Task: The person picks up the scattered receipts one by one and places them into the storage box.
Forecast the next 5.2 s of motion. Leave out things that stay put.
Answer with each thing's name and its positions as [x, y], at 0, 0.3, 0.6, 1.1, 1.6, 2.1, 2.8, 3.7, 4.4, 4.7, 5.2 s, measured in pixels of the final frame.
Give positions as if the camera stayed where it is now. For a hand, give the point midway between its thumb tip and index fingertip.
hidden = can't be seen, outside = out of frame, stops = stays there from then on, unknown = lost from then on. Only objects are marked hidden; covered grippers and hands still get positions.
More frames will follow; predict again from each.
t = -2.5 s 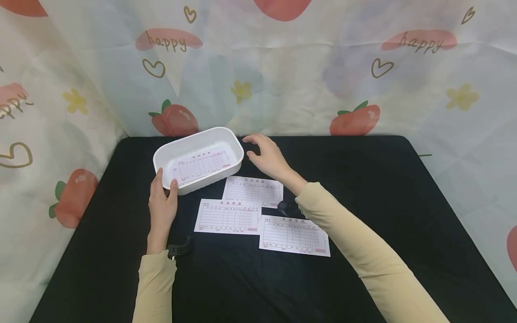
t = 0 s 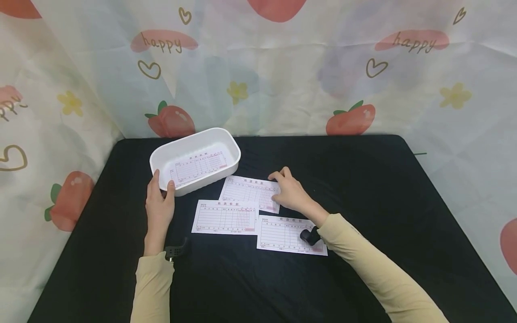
white receipt with red print: [250, 194] [254, 193] [260, 189] [274, 180] [279, 164] [254, 151] [204, 148] [202, 161] [200, 167] stops
right hand: [281, 187] [286, 182] [293, 175] [304, 163] [307, 145] [285, 129] [235, 129] [227, 141] [240, 143] [247, 152] [253, 174]

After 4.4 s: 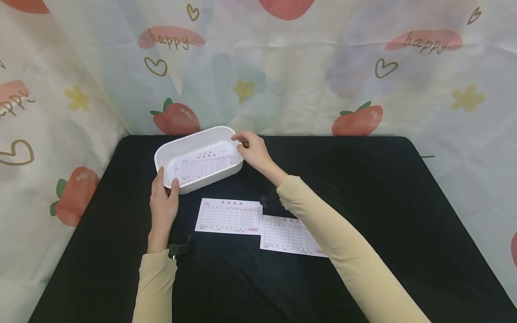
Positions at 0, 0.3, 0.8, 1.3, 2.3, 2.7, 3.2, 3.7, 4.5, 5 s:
white receipt with red print: [229, 216] [229, 216] [229, 216] [229, 216] [229, 217] [228, 217] [229, 216] [238, 203] [236, 167] [215, 147]
right hand: [245, 142] [252, 152] [258, 174] [261, 197] [262, 216] [258, 217] [264, 208] [273, 190] [274, 157] [252, 137]

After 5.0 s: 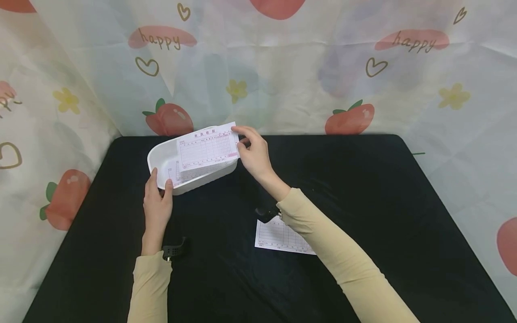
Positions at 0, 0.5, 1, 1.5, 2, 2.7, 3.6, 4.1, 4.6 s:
white receipt with red print: [208, 147] [192, 156] [193, 163] [196, 168] stops
white receipt with red print: [282, 236] [282, 236] [282, 236] [282, 236] [282, 236] [282, 236] [296, 238] stops
right hand: [246, 137] [222, 141] [221, 145] [231, 150] [253, 166] [293, 200] [322, 231] stops

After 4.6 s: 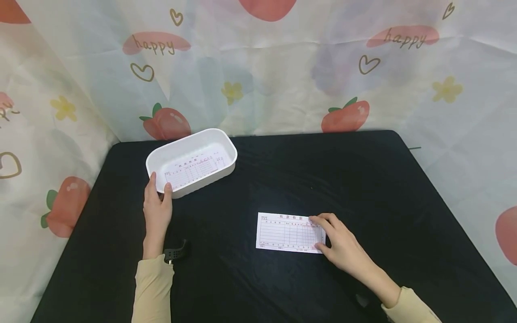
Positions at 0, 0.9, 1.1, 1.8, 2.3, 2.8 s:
white receipt with red print: [291, 233] [291, 216] [286, 207] [257, 179] [234, 161] [214, 149]
right hand: [322, 232] [326, 201] [322, 194] [295, 165] [268, 145] [246, 133]

